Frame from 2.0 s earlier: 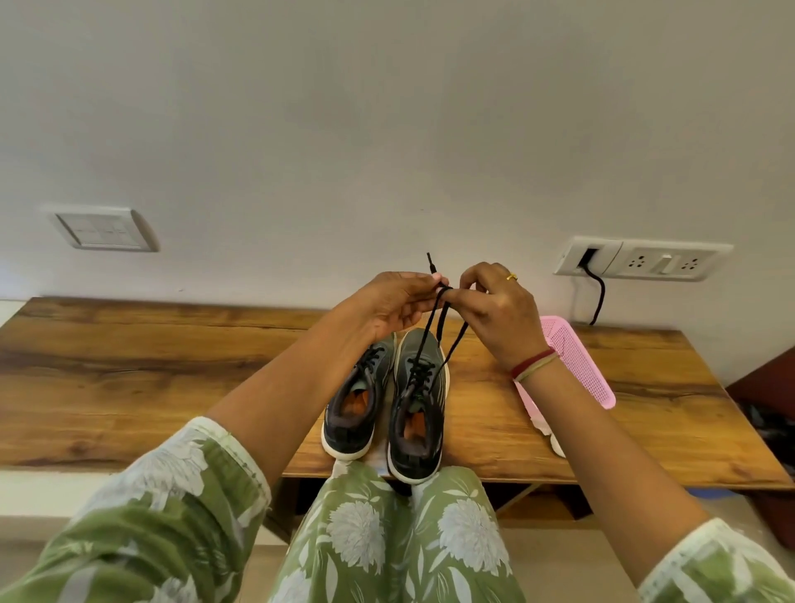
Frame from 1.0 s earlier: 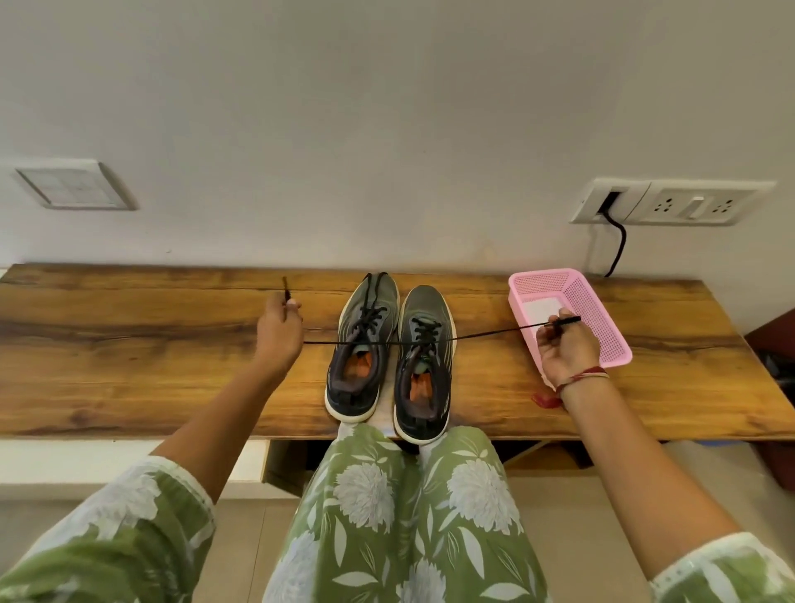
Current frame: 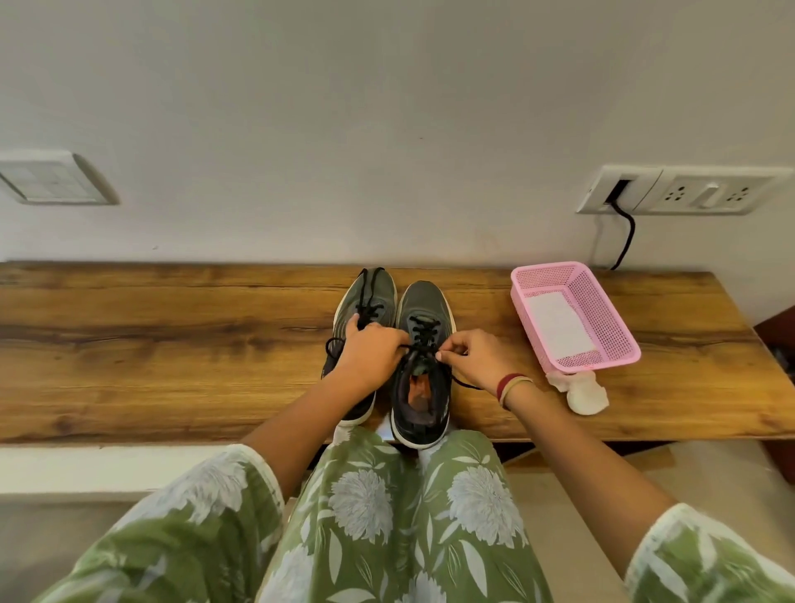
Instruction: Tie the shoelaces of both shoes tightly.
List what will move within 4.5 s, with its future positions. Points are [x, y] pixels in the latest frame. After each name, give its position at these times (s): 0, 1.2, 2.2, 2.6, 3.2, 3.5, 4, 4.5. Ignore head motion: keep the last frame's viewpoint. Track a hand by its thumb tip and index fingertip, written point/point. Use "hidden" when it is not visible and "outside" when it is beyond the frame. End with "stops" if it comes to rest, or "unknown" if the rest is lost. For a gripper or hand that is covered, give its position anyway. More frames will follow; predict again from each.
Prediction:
left hand: [404, 343]/[410, 343] [414, 333]/[412, 349] [418, 330]/[423, 311] [433, 329]/[425, 322] [433, 330]/[420, 322] [432, 336]/[430, 328] [425, 326]/[429, 326] [418, 329]/[430, 319]
right hand: [437, 353]/[438, 358] [450, 337]/[452, 350] [434, 330]/[435, 312] [435, 323]/[439, 321] [435, 326]/[426, 323] [444, 321]/[438, 316] [429, 336]/[428, 329] [437, 332]/[441, 335]

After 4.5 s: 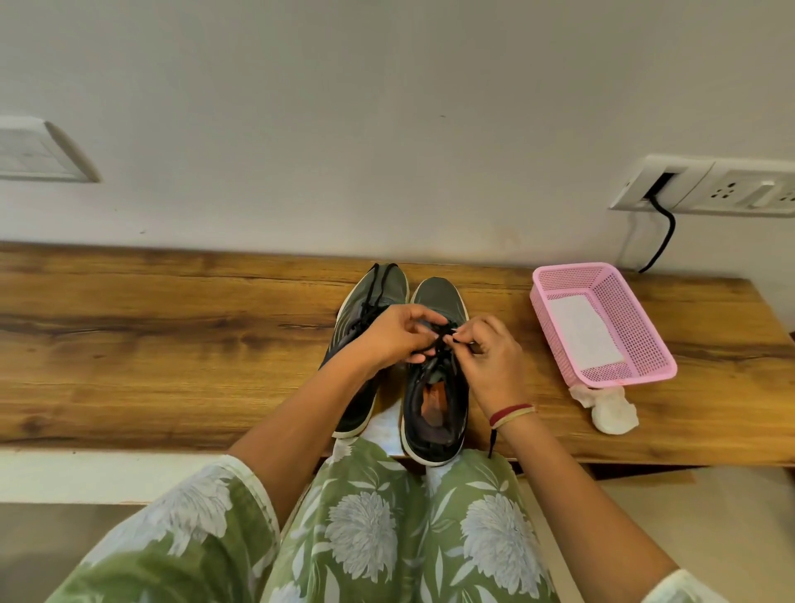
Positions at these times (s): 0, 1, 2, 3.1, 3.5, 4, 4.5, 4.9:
grey and black sneaker with black laces: [436, 370] [437, 369] [438, 367] [475, 354] stops
grey and black sneaker with black laces: [361, 346] [361, 346] [364, 349] [366, 359] [361, 368] [363, 372] [360, 369] [366, 372]
left hand: [431, 334]/[444, 323] [423, 330]/[425, 324] [405, 338]/[402, 323] [345, 379]/[344, 349] [357, 393]/[352, 363] [371, 337]/[371, 341] [381, 324]/[379, 320] [375, 335]/[377, 314]
right hand: [453, 338]/[458, 343] [450, 343]/[463, 343] [462, 351]/[479, 345] [494, 387]/[509, 361] [380, 346]/[385, 327] [378, 336]/[379, 345] [388, 322]/[378, 316] [394, 315]/[382, 318]

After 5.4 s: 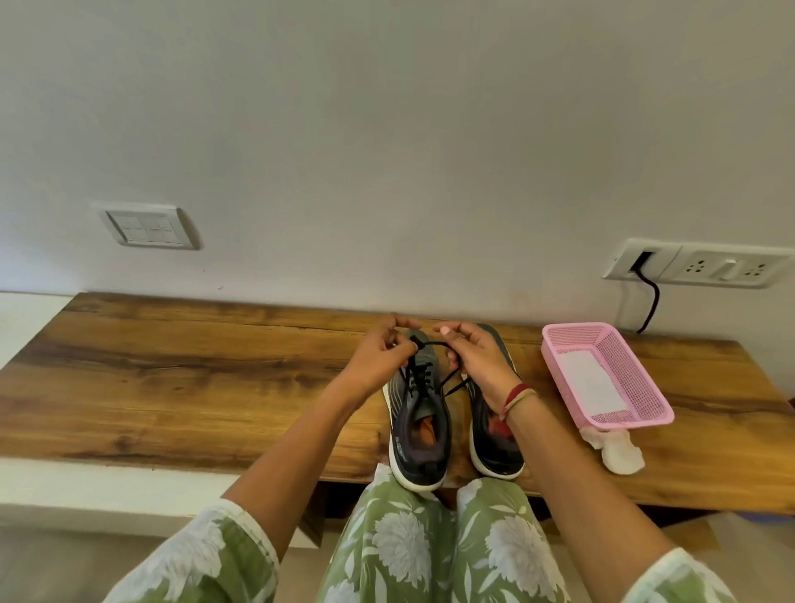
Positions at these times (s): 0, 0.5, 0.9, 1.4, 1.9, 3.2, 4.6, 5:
grey and black sneaker with black laces: [417, 409] [420, 423] [421, 434] [422, 434] [424, 441] [412, 411] [421, 430] [422, 427]
left hand: [414, 347]/[421, 328] [424, 322]/[430, 303] [433, 296]/[441, 286] [426, 281]/[417, 260] [447, 234]/[458, 218] [473, 253]/[476, 244] [452, 389]/[442, 332] [462, 297]/[449, 315]
right hand: [442, 327]/[430, 329] [444, 313]/[429, 301] [459, 293]/[441, 280] [466, 290]/[456, 273] [478, 205]/[479, 186] [401, 398]/[406, 400] [421, 235]/[432, 267] [422, 226]/[424, 261]

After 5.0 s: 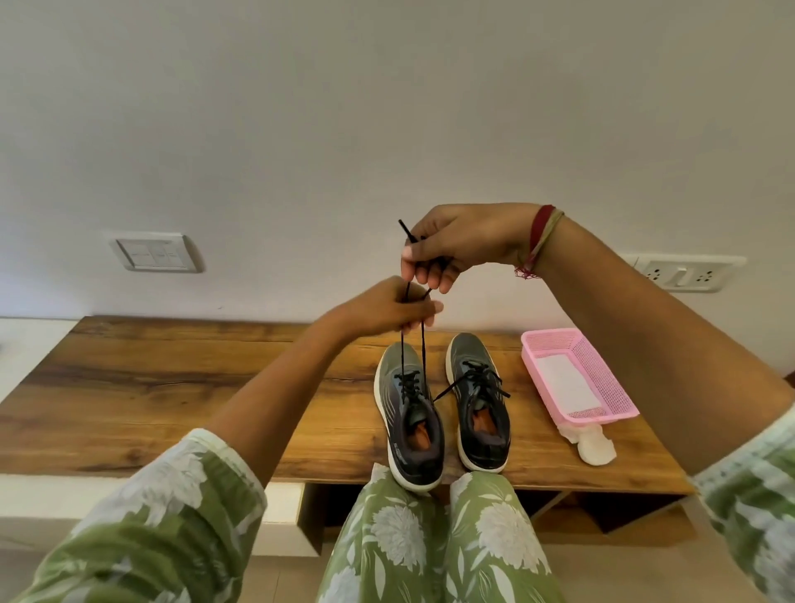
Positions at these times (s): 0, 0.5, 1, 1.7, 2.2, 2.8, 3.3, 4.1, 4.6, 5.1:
left hand: [441, 306]/[430, 322] [429, 276]/[432, 277] [422, 262]/[428, 270] [421, 237]/[423, 222] [410, 219]/[410, 219] [424, 218]/[412, 216] [432, 237]/[424, 232] [414, 236]/[428, 272] [394, 263]/[408, 286] [408, 260]/[419, 259]
right hand: [403, 249]/[406, 277] [418, 184]/[406, 193] [425, 246]/[419, 233] [433, 235]/[437, 228] [435, 226]/[435, 224] [428, 224]/[427, 220] [429, 245]/[423, 241] [432, 241]/[430, 242] [419, 296]/[421, 300] [424, 263]/[421, 259]

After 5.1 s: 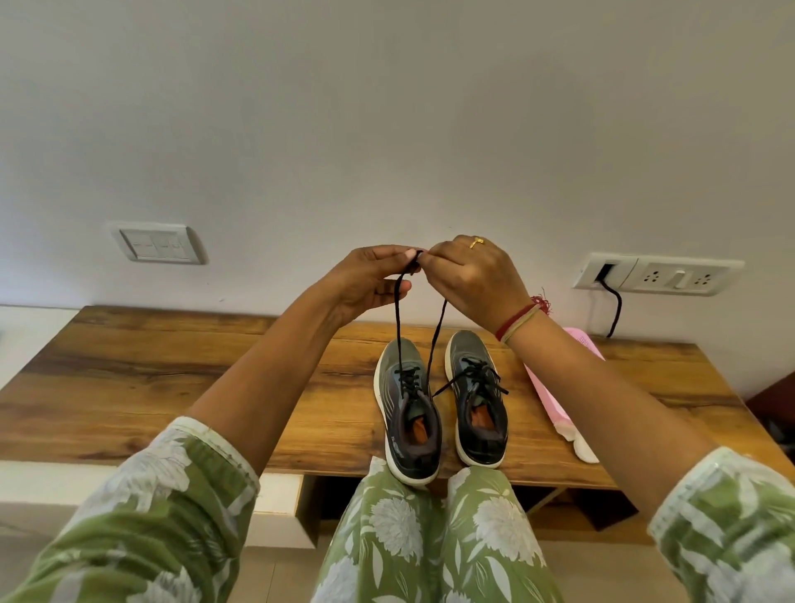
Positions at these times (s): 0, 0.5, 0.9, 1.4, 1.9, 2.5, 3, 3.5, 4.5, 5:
left hand: [412, 255]/[423, 255] [381, 238]/[395, 241] [350, 270]/[356, 267] [383, 349]/[380, 345] [371, 358]/[370, 366] [370, 335]/[370, 351] [398, 367]/[382, 376] [389, 396]/[385, 396] [394, 372]/[405, 376] [404, 376]/[409, 370]
right hand: [428, 259]/[425, 255] [428, 247]/[428, 247] [452, 262]/[451, 262] [436, 301]/[439, 305] [450, 343]/[448, 345] [462, 342]/[464, 357] [450, 352]/[452, 352] [434, 391]/[435, 390] [426, 368]/[420, 373] [417, 379]/[415, 367]

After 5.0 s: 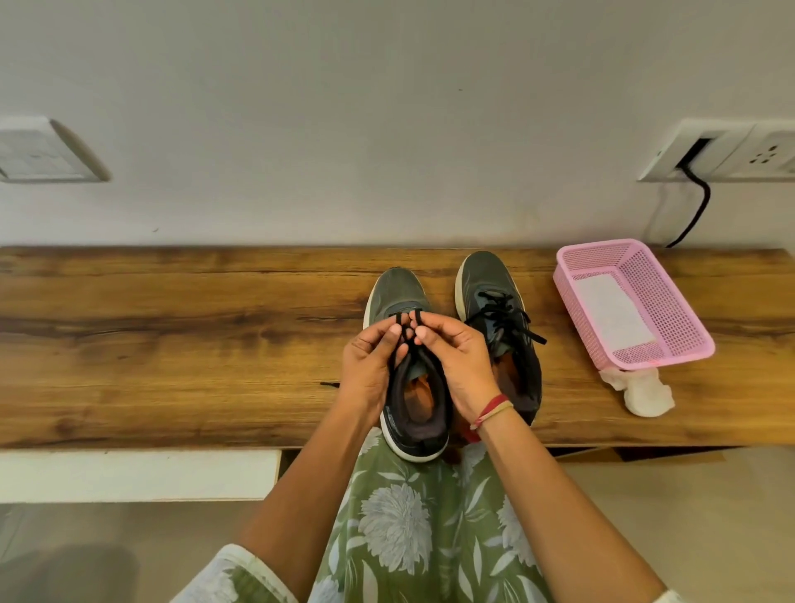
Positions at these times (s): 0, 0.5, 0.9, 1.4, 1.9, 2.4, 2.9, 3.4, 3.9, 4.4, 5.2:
left hand: [399, 326]/[405, 318] [408, 320]/[414, 318] [411, 333]/[419, 312] [409, 339]/[409, 336] [404, 332]/[402, 332] [396, 328]/[412, 311] [389, 335]/[397, 330] [372, 344]/[377, 340] [363, 345]/[368, 341] [396, 321]/[395, 326] [371, 344]/[349, 324]
right hand: [417, 331]/[414, 313] [414, 326]/[414, 322] [411, 325]/[404, 330] [419, 328]/[414, 321] [422, 341]/[413, 336] [417, 329]/[414, 329] [424, 329]/[427, 325] [447, 332]/[453, 331] [446, 334]/[444, 329] [423, 350]/[429, 333] [436, 350]/[432, 349]

